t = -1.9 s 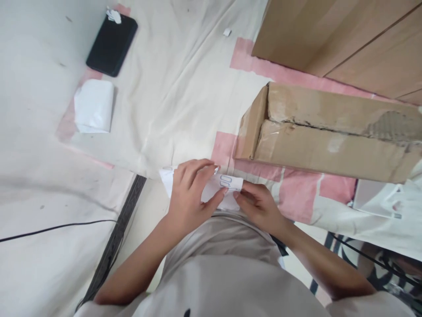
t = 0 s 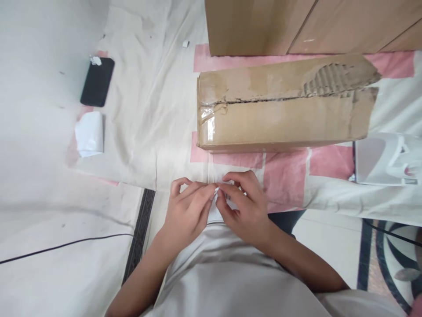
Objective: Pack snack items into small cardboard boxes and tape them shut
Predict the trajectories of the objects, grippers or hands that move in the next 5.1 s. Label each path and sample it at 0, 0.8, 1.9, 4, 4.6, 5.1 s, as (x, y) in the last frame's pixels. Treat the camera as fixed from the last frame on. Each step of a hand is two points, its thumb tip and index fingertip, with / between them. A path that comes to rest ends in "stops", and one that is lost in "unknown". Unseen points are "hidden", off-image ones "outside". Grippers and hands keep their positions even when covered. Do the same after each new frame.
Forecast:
white sticker sheet: (215, 210) (222, 211) (222, 206) (144, 112) (142, 112) (139, 113)
small sticker: hidden (229, 199) (228, 197) (234, 183) stops
left hand: (207, 196)/(219, 191) (214, 195)/(222, 190) (211, 193)/(219, 187) (160, 100)/(152, 93) (155, 105)/(147, 107) (150, 111)/(149, 109)
right hand: (223, 192)/(217, 191) (234, 194)/(228, 196) (237, 187)/(233, 192) (239, 183)/(237, 191) (240, 185)/(238, 194) (238, 187)/(236, 193)

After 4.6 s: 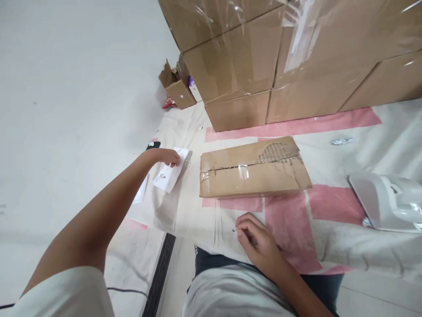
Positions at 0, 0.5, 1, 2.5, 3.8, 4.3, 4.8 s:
white sticker sheet: (171, 171) (170, 171) (170, 171) (183, 161) stops
long taped cardboard box with torn patch: (254, 169) (254, 169) (254, 169) (238, 171) (233, 171) outside outside
left hand: (180, 166)/(175, 167) (177, 169)/(176, 168) (181, 167)/(172, 165) (208, 179)/(220, 162) unknown
right hand: (242, 229)/(240, 238) (241, 231)/(239, 237) (241, 232)/(239, 238) (298, 189)/(286, 184) (273, 217)/(297, 171) outside outside

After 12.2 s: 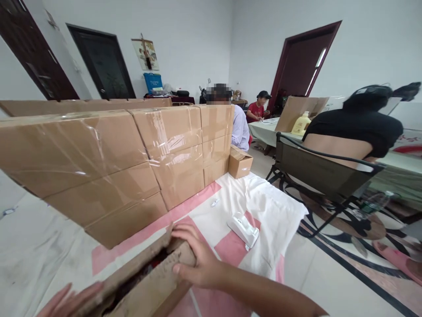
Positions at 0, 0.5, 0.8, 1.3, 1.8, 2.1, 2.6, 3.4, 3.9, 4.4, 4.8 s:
long cardboard box with frayed flaps: (138, 282) (128, 294) (151, 269) stops
right hand: (172, 279)/(170, 238) (196, 254)/(196, 222) (256, 215)/(252, 223) (250, 221)/(256, 231) (262, 240)/(267, 251) (261, 239)/(268, 251) (260, 241)/(265, 253) (256, 242)/(262, 252) (256, 242)/(264, 252) (254, 240)/(265, 252) (255, 241)/(268, 252)

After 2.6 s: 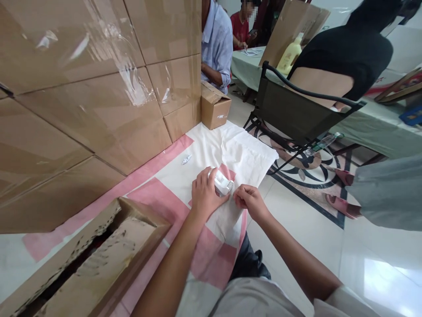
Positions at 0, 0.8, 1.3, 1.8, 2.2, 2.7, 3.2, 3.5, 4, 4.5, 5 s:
left hand: (227, 191)/(216, 169) (230, 188)/(219, 170) (230, 184)/(218, 169) (230, 184)/(218, 168) (231, 184)/(218, 168) (228, 184)/(218, 169) (229, 184)/(218, 169) (228, 183)/(218, 169) (227, 184)/(218, 169) stops

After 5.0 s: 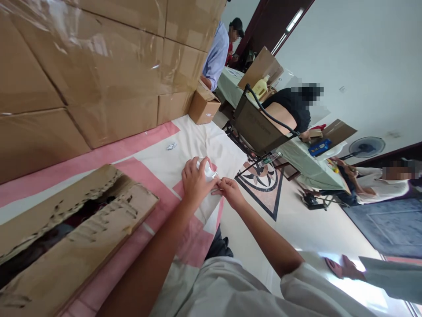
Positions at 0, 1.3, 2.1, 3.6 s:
long cardboard box with frayed flaps: (66, 233) (66, 233) (59, 266) (51, 231)
strip of clear tape: hidden (216, 180) (45, 205) (60, 240)
left hand: (213, 176)/(207, 159) (210, 165)/(207, 155) unknown
right hand: (217, 181)/(225, 188) (225, 179)/(232, 191) (132, 213)/(102, 192) (114, 201)/(79, 201)

